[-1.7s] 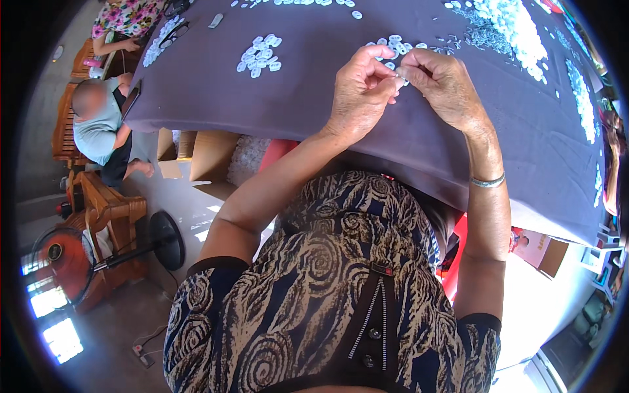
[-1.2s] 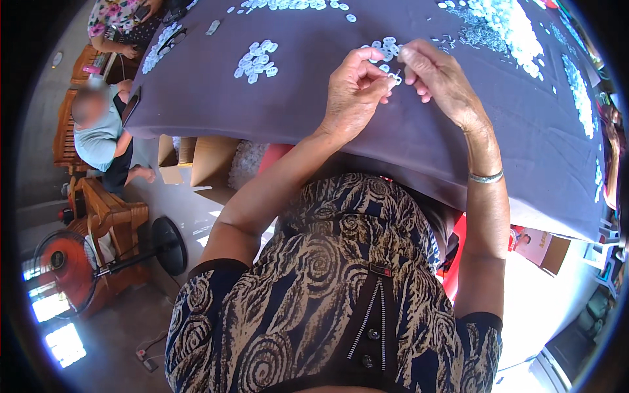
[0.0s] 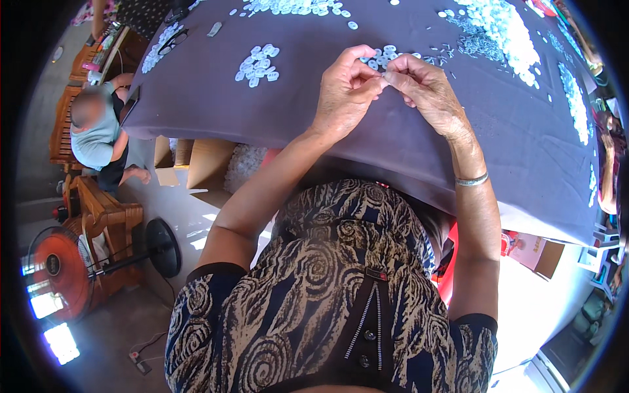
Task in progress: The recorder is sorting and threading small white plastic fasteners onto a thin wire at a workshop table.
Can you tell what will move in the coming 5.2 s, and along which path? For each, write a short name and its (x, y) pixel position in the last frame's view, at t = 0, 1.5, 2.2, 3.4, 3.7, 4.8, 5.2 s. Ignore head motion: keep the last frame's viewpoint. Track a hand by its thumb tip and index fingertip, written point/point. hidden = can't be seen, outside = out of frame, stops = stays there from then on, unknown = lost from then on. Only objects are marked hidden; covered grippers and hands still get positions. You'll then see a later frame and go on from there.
white oval two-hole fastener cap: hidden (433, 85) (418, 81) (414, 77) stops
left hand: (385, 82)/(378, 55) (382, 82)/(375, 62) (383, 84)/(378, 65) (385, 85)/(380, 65) stops
right hand: (391, 74)/(389, 78) (462, 76)/(462, 75) (422, 83)/(426, 75) (449, 61)/(449, 56) (470, 69)/(470, 64) (462, 70)/(462, 66) (449, 68)/(448, 62)

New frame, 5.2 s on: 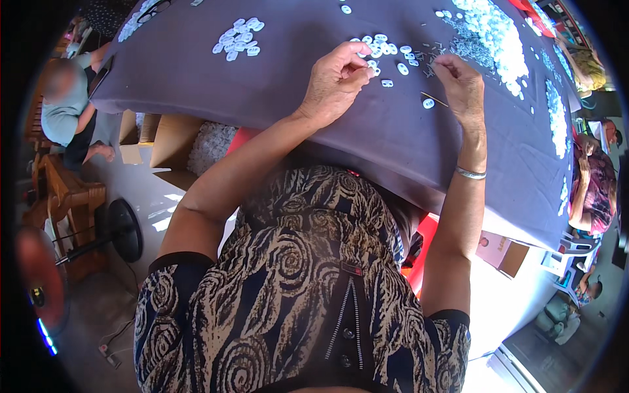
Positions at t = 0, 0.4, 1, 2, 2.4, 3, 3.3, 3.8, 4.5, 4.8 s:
white oval two-hole fastener cap: (403, 69) (403, 69) (408, 64) (402, 75) (403, 75) (396, 63) (391, 59) (386, 60) (382, 67) (384, 70)
right hand: (438, 66)/(438, 60) (411, 67)/(412, 58) (411, 65)/(410, 58) (412, 71)/(410, 66) (406, 75)/(409, 67) (403, 63)/(403, 62) (400, 57)/(399, 54) (395, 57)/(395, 56) (390, 68)/(385, 64) (385, 79)/(385, 67)

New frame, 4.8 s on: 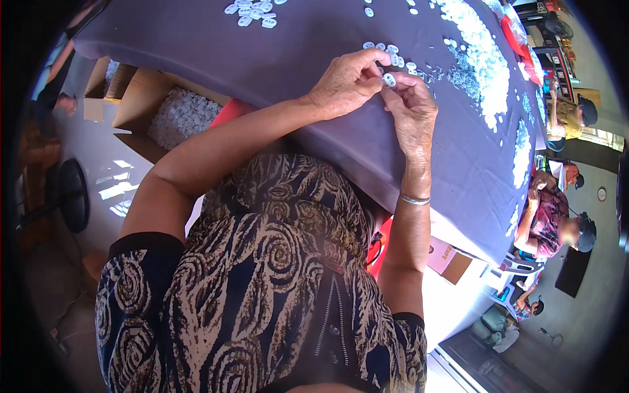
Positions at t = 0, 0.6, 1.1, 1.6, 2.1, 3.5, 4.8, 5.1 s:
white oval fastener base: (386, 84) (393, 90) hidden hidden hidden hidden outside outside
white oval fastener base: hidden hidden hidden hidden hidden (385, 93) (392, 82) (387, 80)
left hand: (381, 82)/(389, 64) (391, 83)/(394, 71) (388, 91)/(395, 82) (417, 99)/(426, 98) (394, 80)/(396, 99) (349, 15)/(344, 3) (386, 83)/(397, 63) (385, 79)/(392, 61)
right hand: (387, 88)/(391, 77) (384, 90)/(394, 79) (372, 94)/(386, 88) (386, 97)/(385, 86) (357, 100)/(364, 92) (390, 95)/(394, 90) (399, 86)/(395, 83) (392, 85)/(388, 83)

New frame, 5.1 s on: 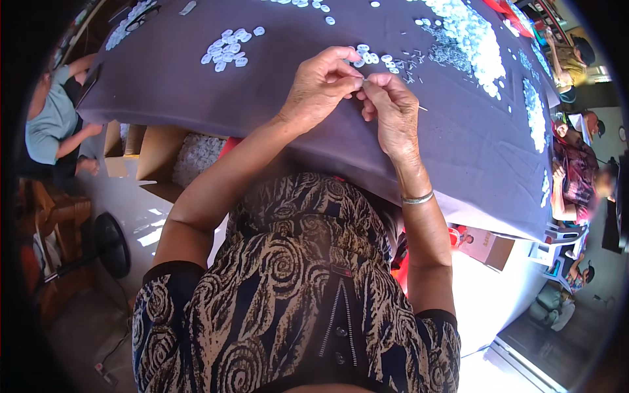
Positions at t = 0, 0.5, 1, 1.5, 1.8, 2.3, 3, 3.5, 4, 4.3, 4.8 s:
white oval fastener base: (363, 81) (367, 80) (369, 79) (369, 79) (369, 79) (369, 83) (348, 73) (369, 82) (374, 95) stops
left hand: (360, 81)/(362, 61) (360, 75)/(362, 62) (363, 80)/(371, 72) (367, 85)/(373, 79) (365, 77)/(370, 70) (365, 85)/(371, 76) (344, 75)/(351, 71) (362, 79)/(366, 72) (375, 92)/(374, 81) (371, 93)/(370, 79) (369, 96)/(369, 75)
right hand: (370, 84)/(366, 84) (374, 82)/(372, 83) (372, 87)/(376, 85) (378, 92)/(381, 91) (381, 83)/(381, 85) (376, 84)/(373, 86) (430, 78)/(433, 77) (432, 80)/(436, 82) (445, 80)/(442, 80) (426, 77)/(423, 73) (382, 82)/(377, 80)

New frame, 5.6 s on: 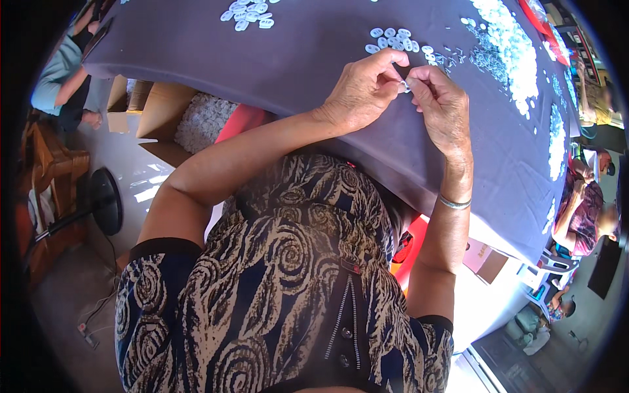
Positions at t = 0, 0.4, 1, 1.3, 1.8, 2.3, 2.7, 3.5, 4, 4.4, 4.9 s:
white oval two-hole fastener cap: (443, 109) (443, 109) (443, 109) (443, 109) (435, 93) (427, 79) (415, 74) (409, 77) (403, 78) (409, 80) (410, 81)
left hand: (398, 87)/(407, 64) (399, 87)/(404, 62) (401, 86)/(406, 63) (397, 82)/(401, 62) (398, 82)/(401, 64) (400, 84)/(402, 67) (402, 91)/(405, 62) (400, 89)/(404, 61) (400, 87)/(402, 56) (402, 86)/(405, 65) (407, 77)/(405, 63)
right hand: (412, 79)/(410, 77) (409, 78)/(410, 79) (465, 76)/(455, 80) (471, 100)/(471, 102) (438, 109)/(446, 109) (433, 76)/(430, 75) (423, 72)/(422, 70) (417, 76)/(418, 70) (412, 79)/(408, 70) (405, 92)/(406, 73) (397, 88)/(405, 68)

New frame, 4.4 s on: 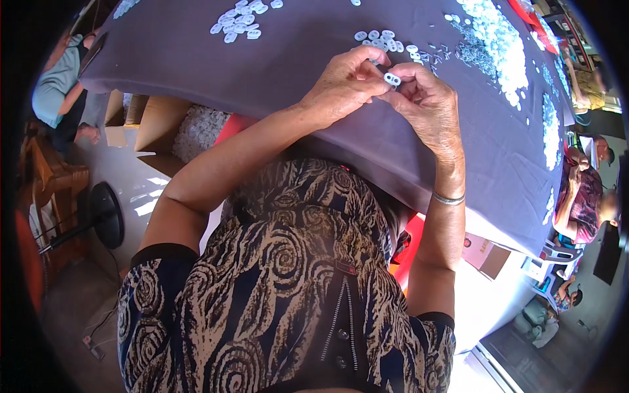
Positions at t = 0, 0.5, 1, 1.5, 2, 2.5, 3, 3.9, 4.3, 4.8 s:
white oval plastic fastener: hidden hidden hidden hidden hidden hidden hidden (376, 66) (386, 87) (385, 89)
white oval plastic fastener: hidden hidden hidden hidden hidden hidden hidden (373, 56) (381, 76) (381, 76)
left hand: (387, 86)/(390, 66) (391, 77)/(389, 63) (381, 78)/(389, 68) (386, 65)/(395, 59) (388, 73)/(395, 90) (385, 67)/(388, 86) (374, 55)/(374, 51) (358, 58)/(376, 42) (358, 64)/(382, 57) (358, 54)/(375, 46)
right hand: (391, 92)/(391, 74) (383, 89)/(389, 68) (365, 92)/(382, 81) (371, 81)/(379, 78) (361, 101)/(364, 93) (353, 98)/(357, 88) (362, 78)/(362, 75) (333, 116)/(348, 106) (400, 87)/(406, 80) (386, 91)/(393, 86)

